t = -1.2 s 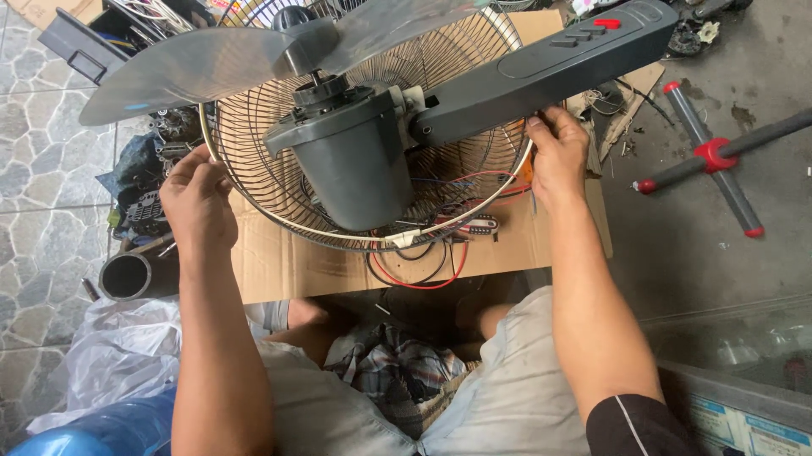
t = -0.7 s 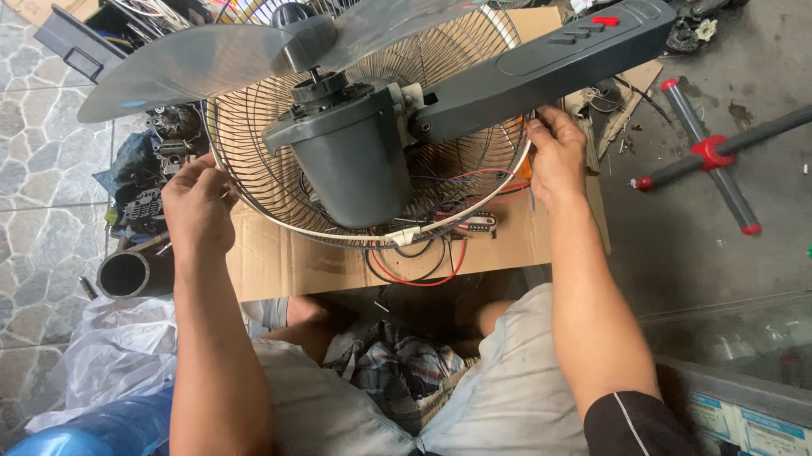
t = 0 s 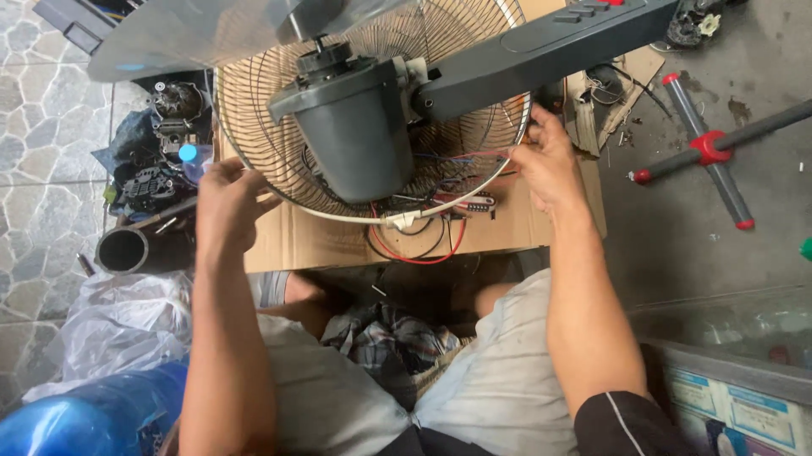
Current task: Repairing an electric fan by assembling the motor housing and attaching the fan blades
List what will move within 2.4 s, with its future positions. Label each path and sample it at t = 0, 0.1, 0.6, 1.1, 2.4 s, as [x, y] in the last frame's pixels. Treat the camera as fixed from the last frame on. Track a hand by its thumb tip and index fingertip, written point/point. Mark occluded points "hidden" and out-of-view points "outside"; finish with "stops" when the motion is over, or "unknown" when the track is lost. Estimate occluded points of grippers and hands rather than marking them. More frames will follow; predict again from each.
left hand: [275, 173]/[266, 154] [278, 182]/[268, 162] [314, 207]/[290, 192] [331, 209]/[304, 206] [260, 167]/[245, 171]
right hand: [510, 152]/[531, 109] [507, 163]/[528, 117] [473, 186]/[497, 153] [460, 188]/[487, 168] [494, 174]/[513, 156]

